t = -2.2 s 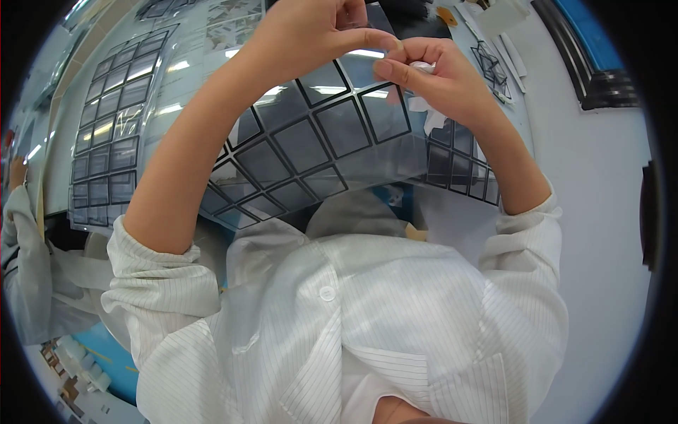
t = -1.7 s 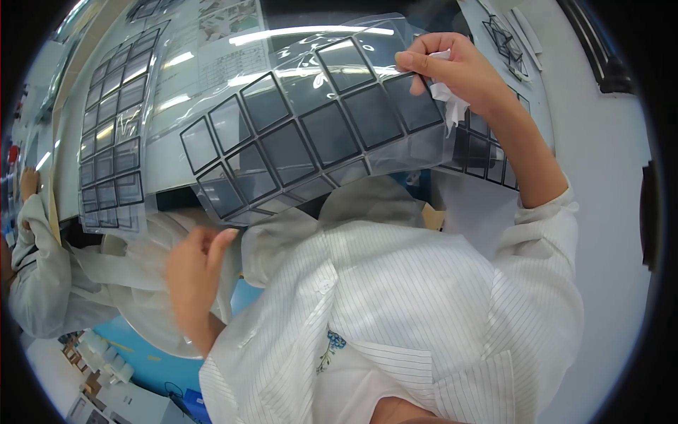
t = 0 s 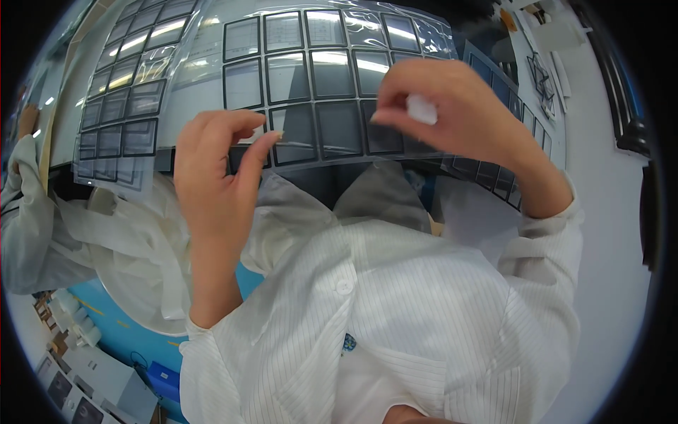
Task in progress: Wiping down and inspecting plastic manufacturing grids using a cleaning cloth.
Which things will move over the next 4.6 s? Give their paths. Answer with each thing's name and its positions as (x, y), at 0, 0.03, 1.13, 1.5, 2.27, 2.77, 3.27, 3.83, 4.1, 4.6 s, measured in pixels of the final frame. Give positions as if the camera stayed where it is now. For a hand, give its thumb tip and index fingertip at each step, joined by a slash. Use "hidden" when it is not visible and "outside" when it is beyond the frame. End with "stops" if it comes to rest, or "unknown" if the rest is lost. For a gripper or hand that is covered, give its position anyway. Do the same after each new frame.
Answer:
white cleaning cloth: (422, 109) (414, 121) (401, 152) (398, 153) (400, 152) (398, 158) stops
left hand: (262, 129)/(248, 124) (269, 128)/(258, 121) (313, 94)/(305, 90) (312, 96)/(300, 90) (299, 177)/(287, 173) (291, 128)/(316, 94) (299, 128)/(310, 99) (296, 130)/(309, 103) stops
right hand: (381, 121)/(392, 107) (379, 137)/(390, 121) (368, 178)/(391, 164) (366, 178)/(388, 166) stops

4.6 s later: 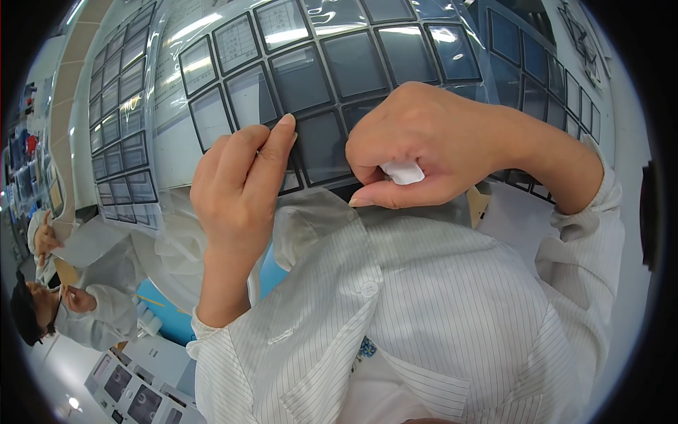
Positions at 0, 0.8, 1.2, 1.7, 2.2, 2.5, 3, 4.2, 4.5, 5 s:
white cleaning cloth: (402, 170) (402, 169) (402, 171) (405, 171) (406, 171) (406, 170) (407, 170) (405, 107) (366, 131) (340, 174)
left hand: (284, 147)/(285, 121) (281, 144)/(286, 121) (278, 141)/(282, 121) (276, 160)/(284, 118) (276, 157)/(282, 119) (279, 151)/(282, 119) (278, 154)/(283, 119) (303, 145)/(290, 123) (339, 162)/(311, 140) (338, 232)/(332, 219)

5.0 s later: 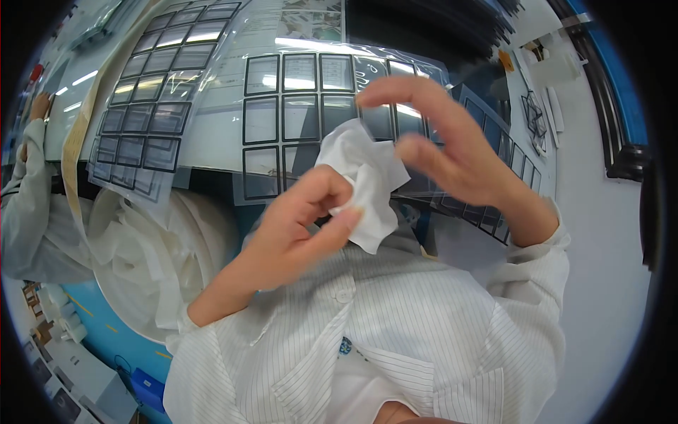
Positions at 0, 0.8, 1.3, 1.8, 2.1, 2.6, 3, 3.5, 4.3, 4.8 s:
white cleaning cloth: (363, 180) (399, 146) (339, 132) (342, 140) (339, 140) (372, 151) (340, 172) (333, 187) (332, 186) (355, 215)
left hand: (354, 222)/(348, 214) (354, 214)/(349, 196) (335, 197)/(325, 175) (330, 205)/(324, 180) (330, 208)/(323, 180) (342, 245)/(326, 236) (308, 189)/(343, 207) (310, 187)/(341, 208) (307, 184)/(339, 201) (321, 191)/(342, 198)
right hand: (384, 163)/(372, 125) (374, 148)/(391, 134) (358, 148)/(334, 128) (363, 160)/(341, 141) (363, 162)/(339, 141) (396, 164)/(368, 149) (372, 201)/(349, 190) (361, 208)/(336, 193) (364, 207)/(344, 194) (376, 228)/(367, 217)

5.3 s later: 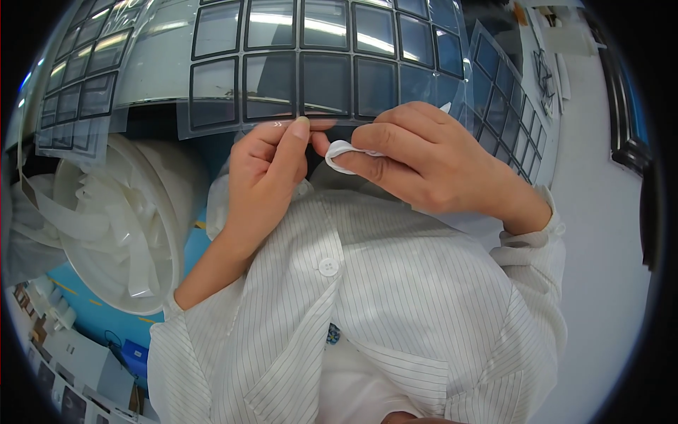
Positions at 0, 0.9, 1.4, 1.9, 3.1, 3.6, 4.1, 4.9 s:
white cleaning cloth: (341, 154) (330, 129) (311, 115) (324, 118) (339, 141) (320, 115) (420, 113) (412, 112)
left hand: (302, 123)/(328, 122) (297, 123)/(328, 136) (296, 124)/(321, 142) (303, 123)/(329, 138) (301, 112)/(339, 121) (295, 114)/(328, 145) (286, 107)/(331, 131) (285, 106)/(328, 136)
right hand: (361, 172)/(359, 156) (363, 157)/(343, 134) (353, 147)/(322, 119) (357, 143)/(325, 117) (361, 162)/(343, 143) (357, 144)/(325, 119) (335, 180)/(373, 177) (323, 168)/(352, 171)

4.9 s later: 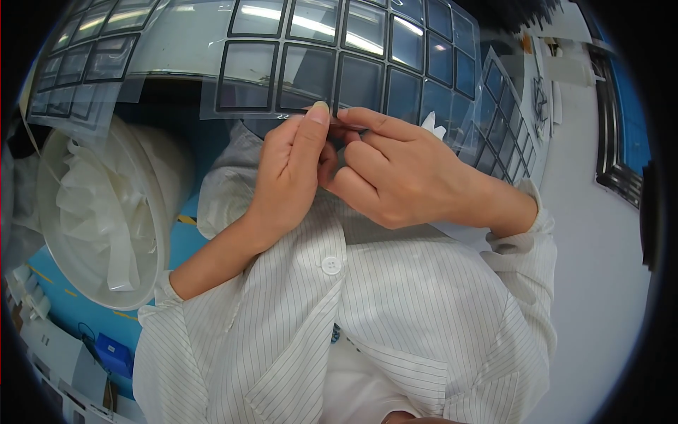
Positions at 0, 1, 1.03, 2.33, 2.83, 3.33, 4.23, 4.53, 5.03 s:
clear plastic sheet with black grid frames: (386, 35) (385, 36) (385, 36) (372, 31) (359, 25) (372, 28) (372, 31) stops
white cleaning cloth: (432, 126) (440, 127) (439, 128) (304, 181) (392, 64) (404, 74) (397, 75) stops
left hand: (314, 103)/(348, 139) (330, 118)/(351, 132) (331, 119)/(351, 130) (267, 112)/(294, 134) (283, 127)/(274, 106) (263, 124)/(266, 106) (255, 121)/(268, 114) (257, 122)/(268, 112) (258, 125)/(262, 115)
right hand: (340, 169)/(371, 175) (353, 190)/(401, 190) (353, 191)/(401, 190) (334, 187)/(312, 171) (378, 18)/(356, 23) (388, 30)/(358, 27) stops

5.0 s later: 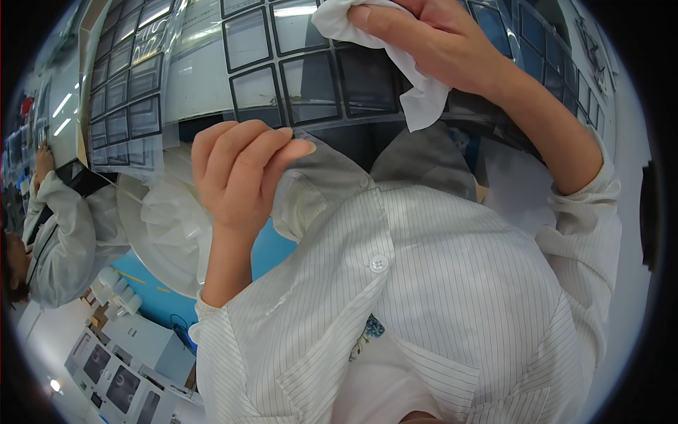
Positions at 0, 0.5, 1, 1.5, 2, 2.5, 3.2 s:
white cleaning cloth: (398, 58) (387, 63) (315, 121) (327, 117) (312, 119) (351, 172) (356, 178)
left hand: (290, 136)/(285, 129) (304, 159)/(294, 154) (268, 118)/(319, 127) (275, 115)/(323, 119) (275, 118)/(322, 125) (291, 115)/(322, 123) (300, 123)/(325, 115)
right hand: (357, 12)/(333, 22) (355, 29)/(334, 34) (363, 136)/(326, 127) (371, 134)/(319, 118) (354, 139)/(316, 121) (388, 172)/(342, 169) (388, 178)/(347, 175)

